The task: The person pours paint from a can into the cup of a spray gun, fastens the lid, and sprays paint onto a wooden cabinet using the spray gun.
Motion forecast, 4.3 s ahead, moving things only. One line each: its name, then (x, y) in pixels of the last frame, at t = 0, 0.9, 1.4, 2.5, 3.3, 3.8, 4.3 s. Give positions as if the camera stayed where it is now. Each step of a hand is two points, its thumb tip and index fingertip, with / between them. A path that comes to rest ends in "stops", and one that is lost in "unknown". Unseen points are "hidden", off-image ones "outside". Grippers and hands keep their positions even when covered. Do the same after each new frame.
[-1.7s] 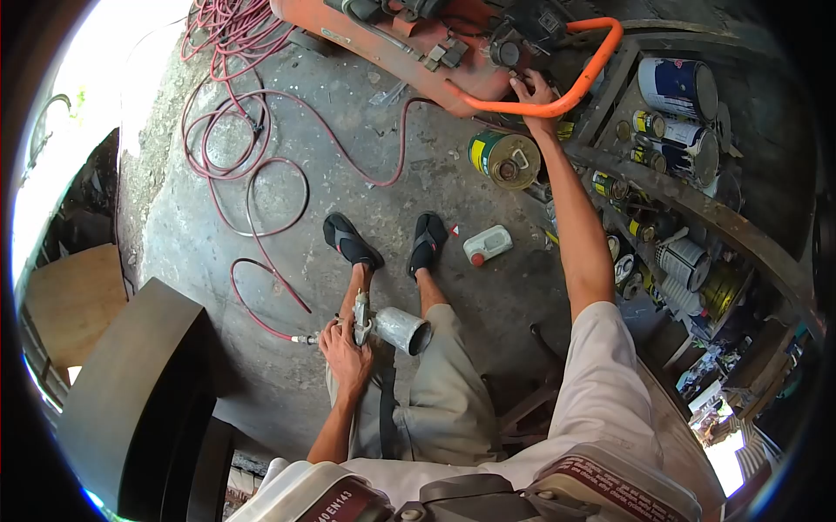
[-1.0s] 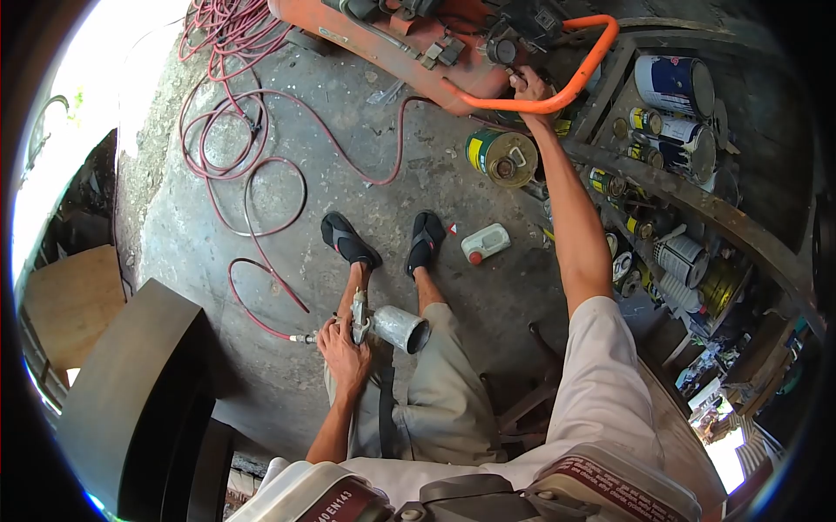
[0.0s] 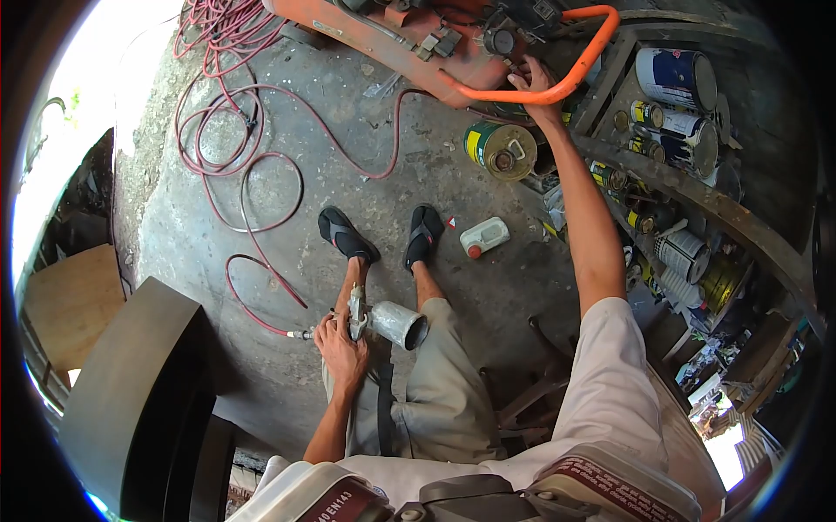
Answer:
right hand: (508, 76)/(525, 56) (497, 66)/(510, 54) (507, 64)/(510, 59) (507, 66)/(509, 64) (509, 63)/(508, 62) (507, 61)/(508, 58) (492, 65)/(506, 57)

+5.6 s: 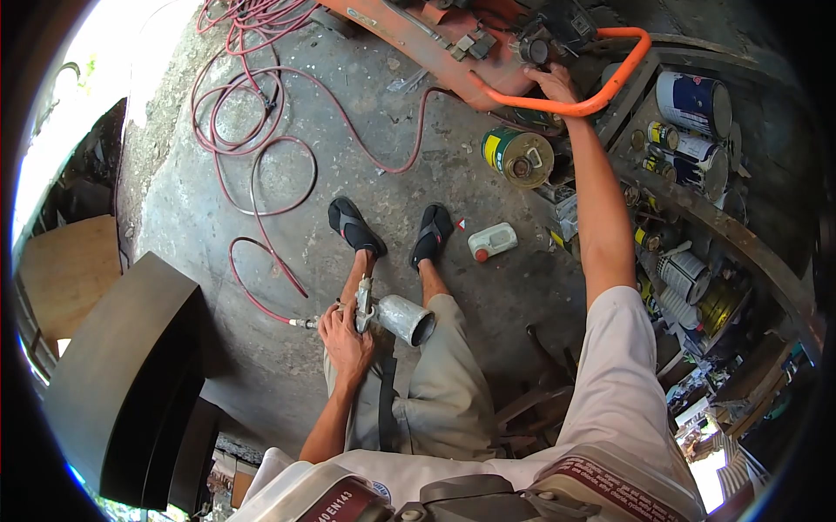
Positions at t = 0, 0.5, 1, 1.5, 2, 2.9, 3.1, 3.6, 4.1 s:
right hand: (523, 68)/(543, 62) (518, 69)/(537, 66) (519, 69)/(531, 63) (534, 77)/(540, 72) (535, 77)/(540, 70) (541, 82)/(544, 83) (542, 83)/(544, 82) (537, 89)/(544, 81) (544, 81)/(549, 75)

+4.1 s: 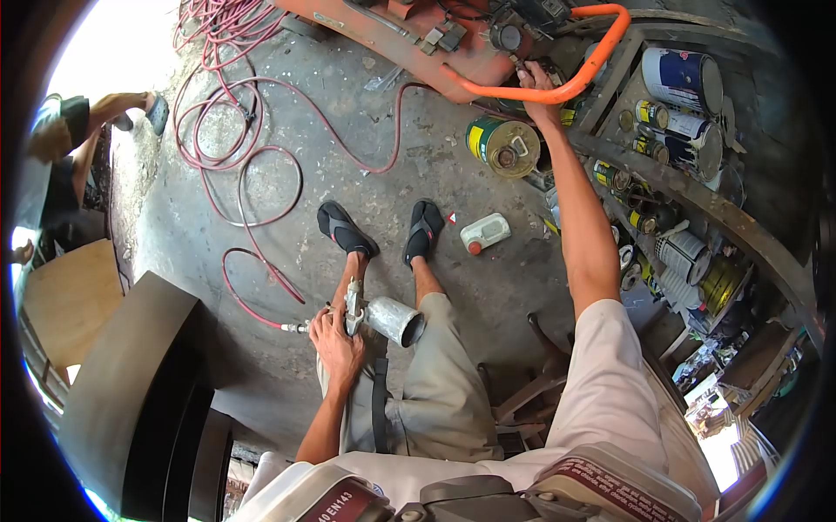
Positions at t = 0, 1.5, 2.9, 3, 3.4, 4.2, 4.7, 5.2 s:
metal spray gun with paint cup: (378, 316) (375, 318) (377, 321) (375, 323) (346, 334) (348, 370) (362, 367) (347, 356)
left hand: (351, 332)/(341, 303) (352, 335)/(341, 307) (355, 337)/(339, 310) (354, 338)/(339, 312) (327, 350)/(309, 331) (342, 391)/(320, 377) (349, 387)/(325, 366) (339, 379)/(315, 361)
right hand: (520, 68)/(525, 61) (519, 70)/(524, 64) (501, 195)/(522, 173) (476, 262)/(488, 247) (491, 280)/(491, 271) (545, 323)/(542, 316) (584, 305)/(578, 297) (558, 316)/(553, 306)

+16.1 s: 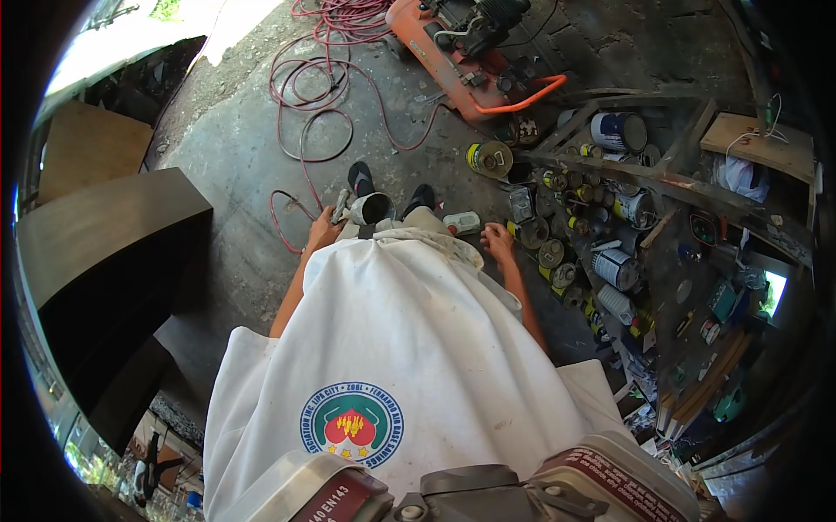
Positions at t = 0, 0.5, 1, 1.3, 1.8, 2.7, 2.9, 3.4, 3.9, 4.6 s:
metal spray gun with paint cup: hidden (359, 209) (365, 217) (377, 219) (386, 210) stops
right hand: (486, 228)/(484, 225) (485, 229)/(483, 225) (498, 203)/(498, 202) (521, 137)/(522, 137) (506, 106)/(511, 97) (495, 90)/(507, 98) stops

